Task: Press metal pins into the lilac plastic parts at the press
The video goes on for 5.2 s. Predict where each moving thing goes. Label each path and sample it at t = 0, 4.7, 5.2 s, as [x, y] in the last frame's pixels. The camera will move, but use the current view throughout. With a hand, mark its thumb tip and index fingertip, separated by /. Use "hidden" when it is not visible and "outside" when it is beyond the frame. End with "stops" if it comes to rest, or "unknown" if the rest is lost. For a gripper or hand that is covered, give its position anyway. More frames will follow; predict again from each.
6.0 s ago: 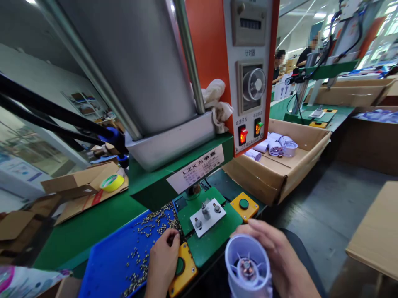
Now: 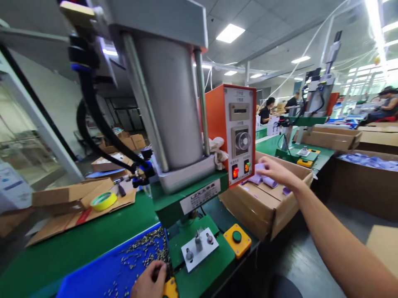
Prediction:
lilac plastic part: [260, 169] [194, 252] [194, 252]

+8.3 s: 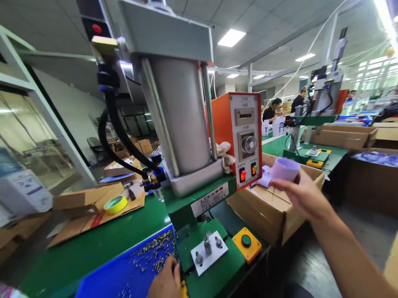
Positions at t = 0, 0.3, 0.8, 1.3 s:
lilac plastic part: [284, 172] [223, 211] [206, 230] [205, 231]
right hand: [268, 178]/[272, 165] [219, 219]/[219, 209] [201, 246]/[202, 225] [201, 248]/[201, 228]

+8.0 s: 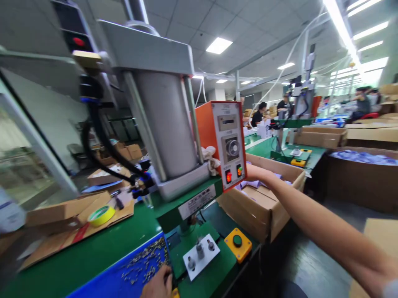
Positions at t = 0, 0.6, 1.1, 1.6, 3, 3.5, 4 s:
lilac plastic part: hidden hidden [218, 239] [195, 243] [193, 270] stops
left hand: [168, 276]/[175, 277] outside [169, 292]/[175, 292] [166, 292]/[174, 293] outside outside outside

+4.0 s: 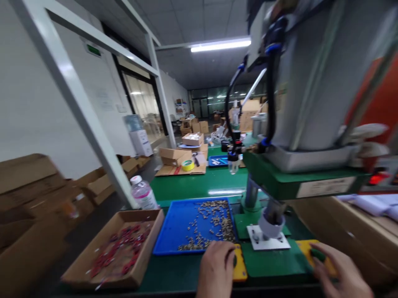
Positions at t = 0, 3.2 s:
left hand: [229, 252]/[238, 252] [232, 238]/[229, 241]

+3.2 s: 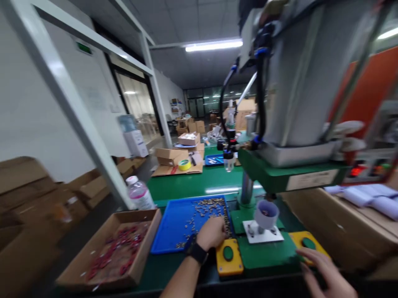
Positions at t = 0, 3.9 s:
left hand: [229, 235]/[226, 238] [238, 282]/[244, 277]

